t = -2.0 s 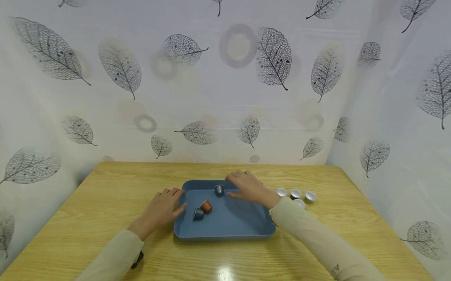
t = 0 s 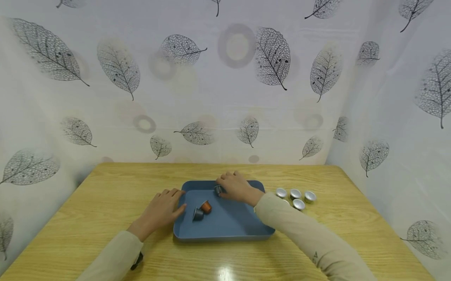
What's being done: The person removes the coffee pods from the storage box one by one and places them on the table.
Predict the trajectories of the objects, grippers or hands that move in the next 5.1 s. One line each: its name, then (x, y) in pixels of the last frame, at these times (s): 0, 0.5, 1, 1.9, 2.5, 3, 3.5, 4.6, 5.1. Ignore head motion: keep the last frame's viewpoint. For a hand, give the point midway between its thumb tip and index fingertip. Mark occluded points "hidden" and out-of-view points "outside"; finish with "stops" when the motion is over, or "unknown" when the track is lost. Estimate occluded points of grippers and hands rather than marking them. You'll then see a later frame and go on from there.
dark gray coffee pod: (218, 190) (218, 191) (217, 193) (218, 194) (219, 192) (222, 186) (227, 186) (250, 191) (260, 191)
right hand: (218, 191) (217, 192) (216, 194) (216, 197) (216, 193) (219, 188) (224, 187) (248, 193) (258, 192)

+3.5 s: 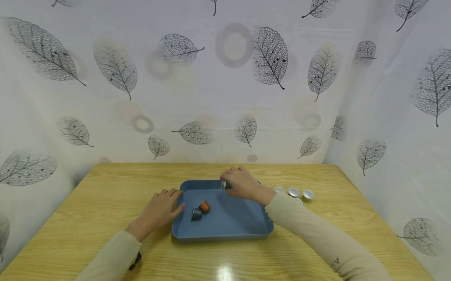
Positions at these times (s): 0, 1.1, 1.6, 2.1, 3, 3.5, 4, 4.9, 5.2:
dark gray coffee pod: (225, 185) (248, 190) (258, 190) (271, 189) (296, 192) (306, 194) (311, 201) (310, 206) (310, 206)
right hand: (223, 186) (246, 192) (256, 191) (269, 190) (293, 194) (304, 195) (310, 200) (308, 207) (308, 207)

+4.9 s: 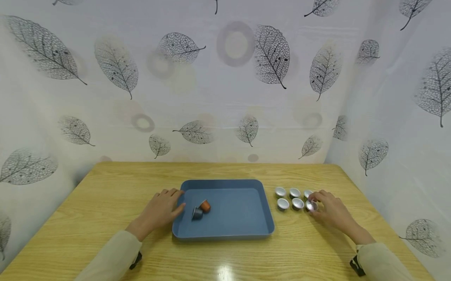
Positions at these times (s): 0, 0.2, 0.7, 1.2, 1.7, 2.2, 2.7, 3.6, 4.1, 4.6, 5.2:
right hand: (309, 207) (309, 208) (309, 208) (307, 202) (290, 198) (271, 197) (256, 200) (230, 203) (218, 201) (210, 200) (203, 204)

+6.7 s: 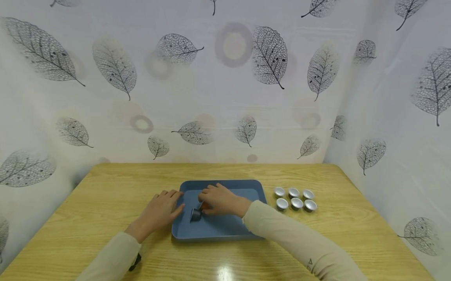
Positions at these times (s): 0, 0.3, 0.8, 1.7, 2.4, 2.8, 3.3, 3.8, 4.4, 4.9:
orange coffee pod: (203, 206) (203, 206) (205, 204) (212, 198) (233, 193) (244, 193) (259, 197) (274, 201) (279, 209) (280, 213)
right hand: (201, 209) (202, 209) (202, 206) (209, 200) (228, 195) (241, 196) (256, 200) (271, 203) (276, 211) (279, 215)

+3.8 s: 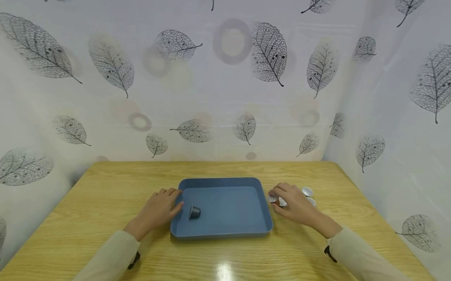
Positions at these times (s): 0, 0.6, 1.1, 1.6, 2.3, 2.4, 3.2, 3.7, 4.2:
orange coffee pod: (273, 199) (278, 207) (279, 210) (280, 213) (280, 215) (280, 215) (281, 215) (285, 215) (286, 216)
right hand: (270, 201) (275, 209) (278, 213) (280, 215) (279, 217) (279, 217) (283, 219) stops

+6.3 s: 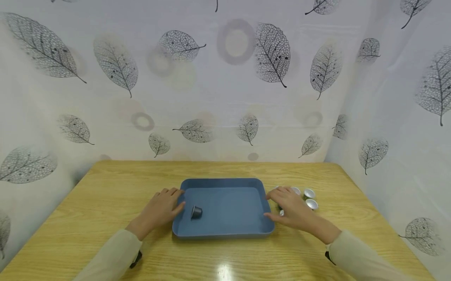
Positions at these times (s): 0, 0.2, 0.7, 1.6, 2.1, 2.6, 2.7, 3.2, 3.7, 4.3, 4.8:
right hand: (264, 208) (256, 209) (241, 210) (214, 209) (207, 206) (201, 207) (200, 208) (195, 211) stops

